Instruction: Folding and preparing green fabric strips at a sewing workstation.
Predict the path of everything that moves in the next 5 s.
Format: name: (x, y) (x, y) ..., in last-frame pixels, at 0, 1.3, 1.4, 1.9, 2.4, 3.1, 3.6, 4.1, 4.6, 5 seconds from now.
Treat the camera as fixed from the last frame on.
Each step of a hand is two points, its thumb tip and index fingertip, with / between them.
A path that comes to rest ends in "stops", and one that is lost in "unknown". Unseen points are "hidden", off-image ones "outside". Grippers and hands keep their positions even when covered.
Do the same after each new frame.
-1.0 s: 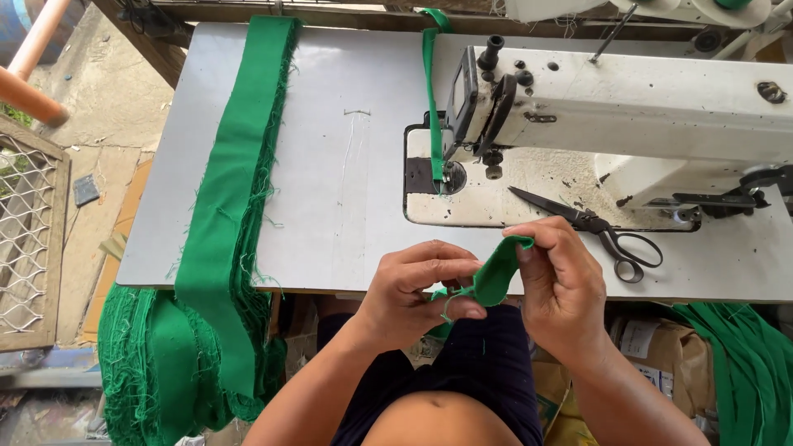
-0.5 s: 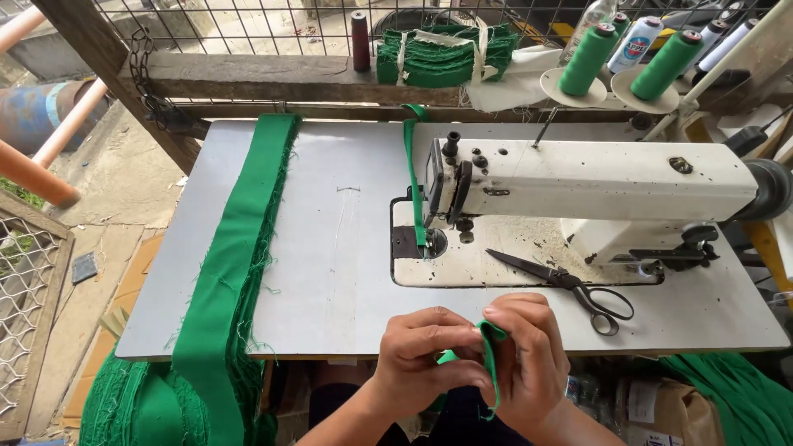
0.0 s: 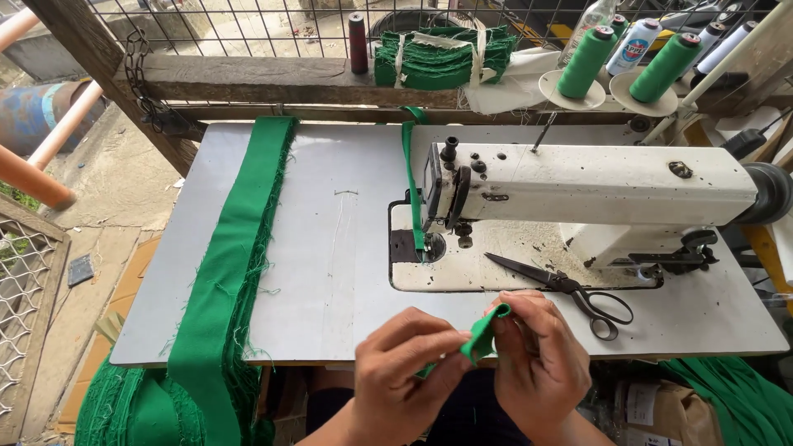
short folded green fabric strip: (480, 338) (454, 318) (453, 317) (446, 315) (442, 311) (484, 351) (538, 376) (459, 365) (435, 344) (427, 350)
left hand: (469, 353)/(468, 338) (449, 310)/(450, 312) (448, 308)/(447, 316) (442, 309)/(448, 317) (435, 312)/(448, 309) (478, 371)/(462, 322) (528, 364)/(535, 353) (468, 361)/(470, 346) (429, 333)/(427, 321) (430, 331)/(430, 318)
right hand: (497, 321)/(502, 308) (466, 312)/(470, 309) (466, 310)/(470, 310) (457, 310)/(462, 311) (446, 315)/(449, 308) (501, 354)/(489, 346) (537, 361)/(527, 354) (461, 364)/(458, 358) (421, 348)/(437, 338) (421, 346)/(421, 343)

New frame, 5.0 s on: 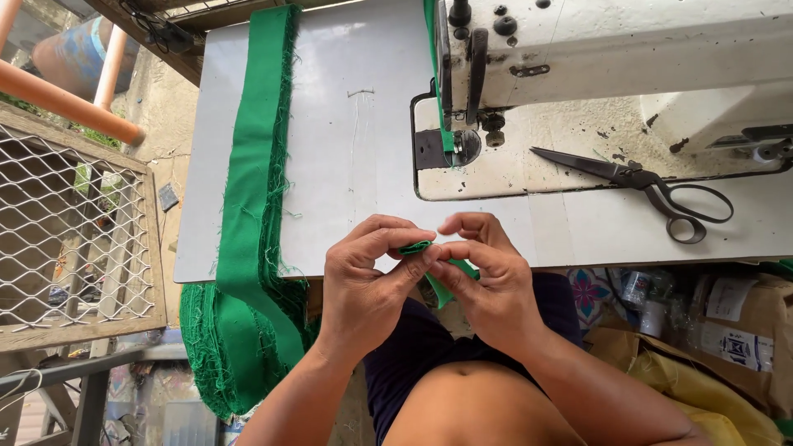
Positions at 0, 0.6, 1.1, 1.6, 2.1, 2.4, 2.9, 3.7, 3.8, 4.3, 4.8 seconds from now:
short folded green fabric strip: (436, 269) (423, 289) (423, 273) (421, 271) (431, 269) (435, 264) (458, 245) (466, 231) stops
left hand: (437, 249)/(435, 235) (435, 258)/(436, 252) (422, 224)/(421, 219) (414, 239)/(417, 229) (424, 241)/(424, 228) (422, 221)/(429, 216) (441, 185)/(450, 186) (457, 172)/(450, 167) (458, 173)/(450, 163) (458, 166)/(451, 153) (453, 159)/(450, 144)
right hand: (432, 264)/(432, 260) (431, 291)/(441, 276) (422, 269)/(431, 261) (428, 279)/(432, 266) (439, 286)/(445, 273) (444, 279)/(452, 252) (453, 243)/(467, 230) (456, 207)/(459, 195) (456, 203)/(458, 191) (457, 197)/(458, 190) (457, 187)/(457, 180)

